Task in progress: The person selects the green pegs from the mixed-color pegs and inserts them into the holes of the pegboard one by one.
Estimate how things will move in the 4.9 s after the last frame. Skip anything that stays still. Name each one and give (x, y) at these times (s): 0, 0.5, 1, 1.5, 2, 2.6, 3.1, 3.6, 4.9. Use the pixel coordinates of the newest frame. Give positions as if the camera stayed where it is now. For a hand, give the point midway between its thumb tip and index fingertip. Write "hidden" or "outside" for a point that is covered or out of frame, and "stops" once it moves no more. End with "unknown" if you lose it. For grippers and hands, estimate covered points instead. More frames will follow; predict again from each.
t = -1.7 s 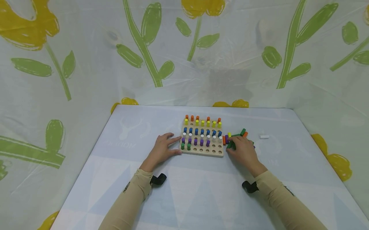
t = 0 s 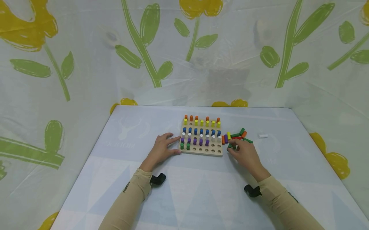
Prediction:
green peg: (231, 146) (231, 147) (230, 147) (227, 147) (221, 148) (216, 148) (212, 148) (207, 147) (195, 147)
right hand: (228, 147) (229, 147) (228, 147) (225, 147) (219, 147) (214, 148) (210, 148) (204, 147) (193, 148)

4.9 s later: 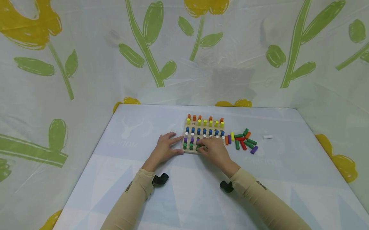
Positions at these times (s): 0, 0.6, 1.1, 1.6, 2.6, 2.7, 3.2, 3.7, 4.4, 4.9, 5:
right hand: (196, 148) (200, 148) (207, 148) (212, 148) (223, 147) (224, 147) (230, 147) (235, 146) (236, 146) (233, 150) (233, 150)

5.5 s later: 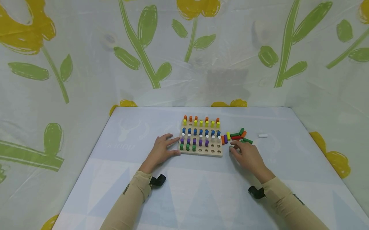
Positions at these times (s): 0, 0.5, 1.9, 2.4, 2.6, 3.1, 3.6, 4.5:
green peg: (234, 148) (233, 147) (228, 147) (224, 148) (221, 149) (217, 148) (212, 148) (203, 147)
right hand: (230, 148) (230, 148) (226, 148) (221, 149) (219, 150) (215, 150) (210, 149) (202, 149)

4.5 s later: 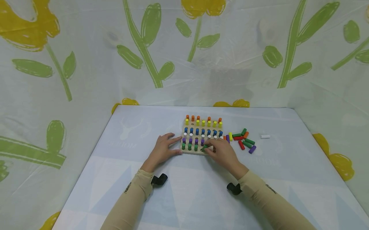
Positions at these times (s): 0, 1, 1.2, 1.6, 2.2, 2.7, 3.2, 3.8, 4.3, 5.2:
right hand: (204, 149) (201, 150) (201, 150) (205, 150) (211, 150) (216, 149) (221, 149) (227, 148) (234, 147) (243, 145)

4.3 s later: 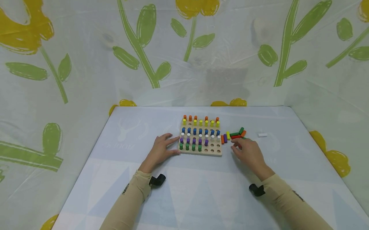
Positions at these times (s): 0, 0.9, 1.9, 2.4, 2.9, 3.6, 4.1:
right hand: (231, 146) (240, 144) stops

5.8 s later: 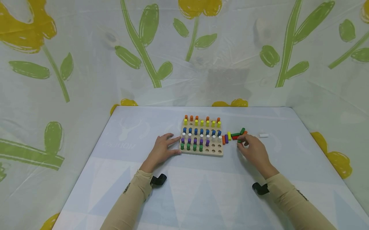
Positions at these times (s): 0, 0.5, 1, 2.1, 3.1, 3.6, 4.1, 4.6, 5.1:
green peg: (240, 141) (238, 142) (235, 143) (224, 146) (209, 147) stops
right hand: (239, 143) (236, 145) (233, 145) (222, 146) (208, 148) (207, 149) (211, 149) (218, 146) (226, 143)

